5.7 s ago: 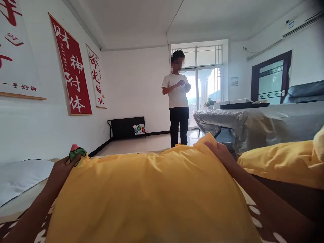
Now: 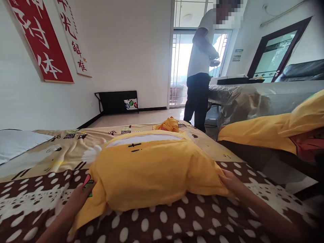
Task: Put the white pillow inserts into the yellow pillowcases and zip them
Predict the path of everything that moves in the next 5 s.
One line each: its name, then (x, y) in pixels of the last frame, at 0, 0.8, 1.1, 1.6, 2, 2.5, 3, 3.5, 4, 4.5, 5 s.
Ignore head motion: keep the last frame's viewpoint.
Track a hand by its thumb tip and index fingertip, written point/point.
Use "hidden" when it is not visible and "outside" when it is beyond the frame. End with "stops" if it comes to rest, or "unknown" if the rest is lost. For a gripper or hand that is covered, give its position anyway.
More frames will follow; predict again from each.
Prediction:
right hand: (216, 170)/(215, 177) (225, 171)/(224, 172) (174, 150)/(170, 140) (157, 155)/(163, 154) (156, 159)/(157, 155) (165, 156)/(168, 154) (166, 146)/(169, 150) (158, 148)/(159, 151) (160, 147)/(160, 149) (171, 143)/(174, 144) (171, 145)/(174, 150)

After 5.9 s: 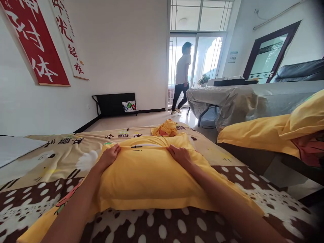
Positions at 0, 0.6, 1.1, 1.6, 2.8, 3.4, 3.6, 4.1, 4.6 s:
yellow pillowcase with white pillow insert: (147, 172) (137, 170) (143, 154) (142, 153) (143, 154) (143, 153) (142, 153) (142, 158) (142, 157)
left hand: (121, 148)/(120, 152) (91, 146)/(94, 151) (121, 147)/(119, 153) (126, 157)/(117, 166) (140, 176)/(131, 188) (130, 180)/(115, 187) (128, 183)/(114, 188) (106, 165)/(98, 169) (101, 168)/(93, 177)
right hand: (168, 148)/(170, 153) (177, 128)/(183, 139) (163, 146)/(161, 145) (146, 165)/(144, 156) (138, 177)/(143, 172) (160, 152)/(154, 141) (165, 146)/(157, 145) (164, 152)/(164, 156) (162, 147)/(160, 151)

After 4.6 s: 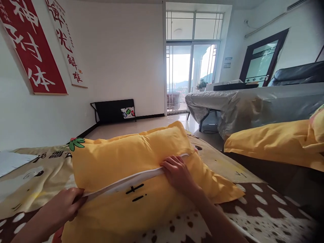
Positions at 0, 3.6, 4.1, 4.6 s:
yellow pillowcase with white pillow insert: (142, 179) (131, 181) (135, 179) (134, 184)
right hand: (165, 165)/(163, 169) (182, 185)/(191, 191) (177, 176)/(185, 182) (180, 182)/(186, 187)

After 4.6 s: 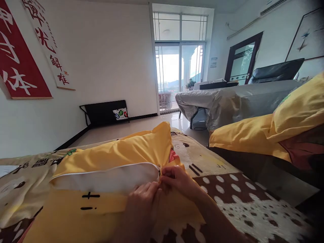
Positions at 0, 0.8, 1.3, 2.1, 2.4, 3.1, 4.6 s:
left hand: (156, 189)/(161, 190) (152, 189)/(152, 194) (159, 192)/(160, 197) (160, 188)/(162, 194) (159, 187)/(160, 194) (149, 194)/(154, 195) (142, 185)/(141, 200)
right hand: (157, 179)/(165, 183) (155, 190)/(165, 193) (158, 198)/(165, 201) (162, 193)/(167, 197) (163, 193)/(168, 197) (159, 197)/(168, 200) (168, 184)/(170, 192)

